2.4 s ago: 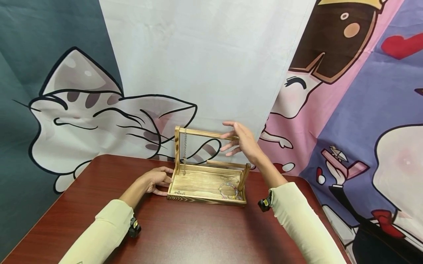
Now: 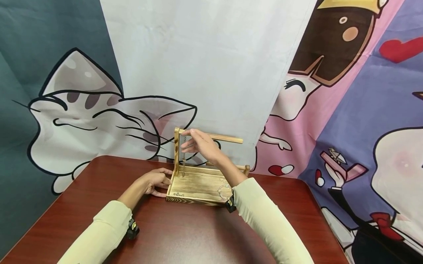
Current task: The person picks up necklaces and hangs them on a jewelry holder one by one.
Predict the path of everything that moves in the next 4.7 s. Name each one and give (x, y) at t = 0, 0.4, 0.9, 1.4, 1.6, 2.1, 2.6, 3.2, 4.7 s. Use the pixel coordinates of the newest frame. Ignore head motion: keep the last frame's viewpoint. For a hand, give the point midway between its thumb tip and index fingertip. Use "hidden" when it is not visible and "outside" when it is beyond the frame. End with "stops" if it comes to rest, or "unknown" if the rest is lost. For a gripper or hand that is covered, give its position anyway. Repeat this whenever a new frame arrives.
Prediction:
right hand: (184, 132) (184, 140) (190, 149) (195, 152) (196, 152) (196, 159) (194, 169) (194, 173) (216, 181)

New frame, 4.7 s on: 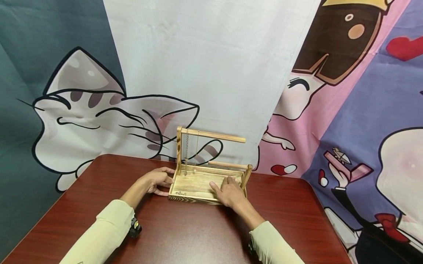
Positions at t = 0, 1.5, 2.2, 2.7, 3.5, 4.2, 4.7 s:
thin silver necklace: hidden (220, 184) (209, 184) (207, 184) (202, 184) stops
right hand: (218, 180) (204, 184) (190, 191) (195, 188) (202, 188) (206, 190) (199, 187)

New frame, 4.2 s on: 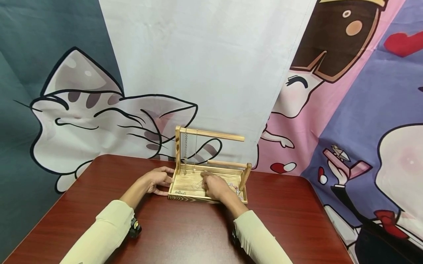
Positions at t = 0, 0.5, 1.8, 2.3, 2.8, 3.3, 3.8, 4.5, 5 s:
right hand: (205, 189) (199, 187) (201, 184) (200, 179) stops

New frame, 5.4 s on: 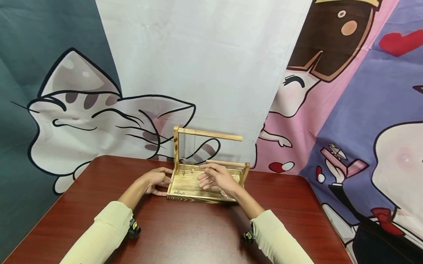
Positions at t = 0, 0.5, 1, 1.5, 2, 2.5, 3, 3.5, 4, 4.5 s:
thin silver necklace: (208, 180) (210, 176) (214, 169) (219, 159) (228, 151) (235, 145) (242, 141) (243, 143) (235, 145) (224, 148)
right hand: (201, 170) (203, 161) (208, 152) (215, 142) (224, 132) (233, 123) (240, 118) (241, 122) (233, 126) (219, 132)

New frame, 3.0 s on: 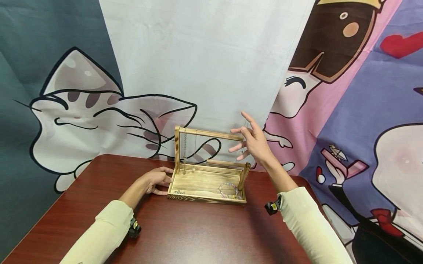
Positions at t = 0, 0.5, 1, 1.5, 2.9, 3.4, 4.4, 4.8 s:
thin silver necklace: (243, 141) (244, 143) (236, 145) (225, 148) (206, 149) stops
right hand: (242, 118) (242, 122) (234, 126) (220, 132) (198, 139) (199, 144) (207, 154) (193, 168)

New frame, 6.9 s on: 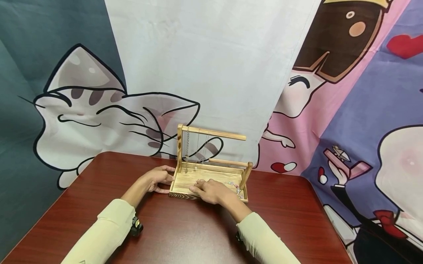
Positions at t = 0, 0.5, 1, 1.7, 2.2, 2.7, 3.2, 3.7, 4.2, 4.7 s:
dark silver chain necklace: (230, 183) hidden hidden (208, 182) (207, 181) (206, 180) (209, 181) (212, 180) (211, 181) (212, 177)
right hand: (191, 187) (200, 182) (202, 181) (209, 182) (208, 187) (206, 179) (210, 173) (205, 169) (204, 167) (209, 158)

